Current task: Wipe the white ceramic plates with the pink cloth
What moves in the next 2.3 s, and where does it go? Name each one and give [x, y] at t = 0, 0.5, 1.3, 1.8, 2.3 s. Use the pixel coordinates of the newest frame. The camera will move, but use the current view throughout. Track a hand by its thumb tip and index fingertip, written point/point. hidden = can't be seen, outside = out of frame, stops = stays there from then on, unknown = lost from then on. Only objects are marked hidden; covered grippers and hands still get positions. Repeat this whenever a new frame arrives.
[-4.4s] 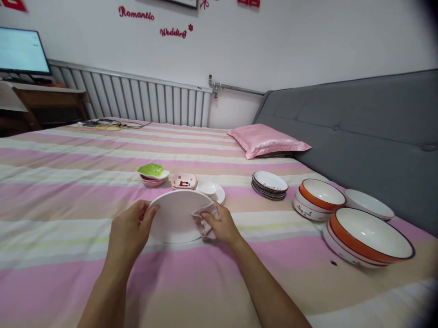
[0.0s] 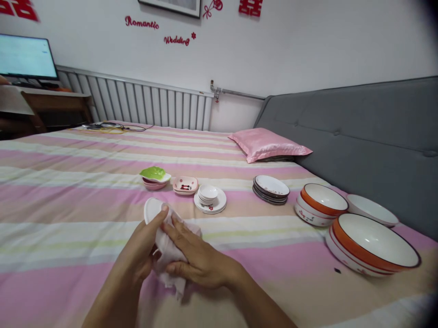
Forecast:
white ceramic plate: [161, 235] [162, 227] [212, 236] [201, 217] [183, 204]
pink cloth: [172, 257] [196, 227] [227, 229] [226, 218] [205, 216]
left hand: [171, 208]/[174, 217] [166, 222]/[163, 208] [225, 252]/[226, 249] [180, 210]/[187, 202] [146, 212]/[175, 193]
right hand: [164, 276]/[164, 222] [199, 216]/[196, 201] [221, 213]/[208, 200] [228, 200]/[227, 180] [178, 241]/[173, 215]

